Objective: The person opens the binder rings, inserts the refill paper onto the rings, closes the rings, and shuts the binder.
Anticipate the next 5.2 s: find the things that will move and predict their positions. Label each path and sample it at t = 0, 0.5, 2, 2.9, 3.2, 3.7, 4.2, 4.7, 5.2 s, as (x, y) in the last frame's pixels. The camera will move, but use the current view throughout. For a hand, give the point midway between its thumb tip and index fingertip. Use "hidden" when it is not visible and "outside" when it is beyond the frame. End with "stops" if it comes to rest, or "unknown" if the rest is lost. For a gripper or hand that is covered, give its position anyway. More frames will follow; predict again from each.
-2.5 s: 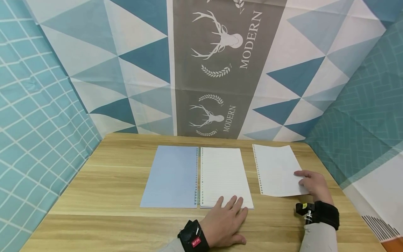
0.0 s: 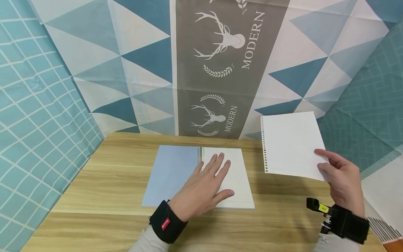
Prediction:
white hole-punched refill paper: (292, 145) (281, 142) (241, 138) (223, 153) (222, 156) (222, 163) (221, 166) (221, 168) (221, 170)
left hand: (228, 178) (212, 163) unknown
right hand: (315, 156) (303, 152) (262, 147) (240, 157) (238, 159) (235, 162) (233, 164) (232, 169) (234, 170)

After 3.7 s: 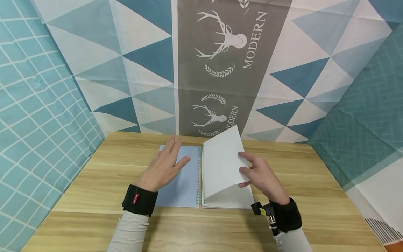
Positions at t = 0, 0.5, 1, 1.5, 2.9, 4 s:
white hole-punched refill paper: (224, 163) (222, 166) (222, 168) (222, 170) (223, 171) (223, 174)
right hand: (236, 162) (234, 165) (233, 169) (235, 170) (237, 173) (235, 180)

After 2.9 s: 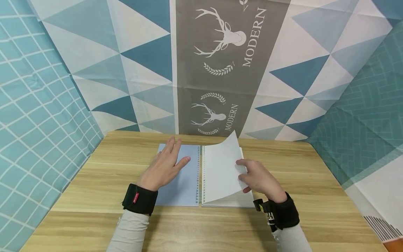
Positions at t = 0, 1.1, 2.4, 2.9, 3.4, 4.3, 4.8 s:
right hand: (236, 171) (235, 179) (236, 186) (216, 188) (203, 194) (200, 193) (199, 192)

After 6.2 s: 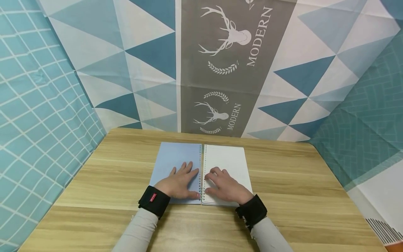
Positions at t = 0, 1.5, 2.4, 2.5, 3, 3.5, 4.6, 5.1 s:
right hand: (202, 187) (201, 185) (201, 186) (201, 186) (201, 190) (202, 198) (204, 170) (204, 153)

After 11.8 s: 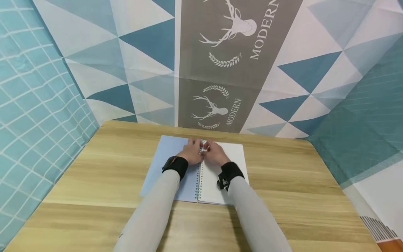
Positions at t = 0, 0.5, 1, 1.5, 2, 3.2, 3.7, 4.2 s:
left hand: (199, 152) (198, 171) (195, 175) (196, 172) (196, 173) (194, 174) (185, 170) (166, 163)
right hand: (200, 152) (197, 172) (193, 186) (196, 180) (196, 191) (201, 187) (210, 181) (222, 174)

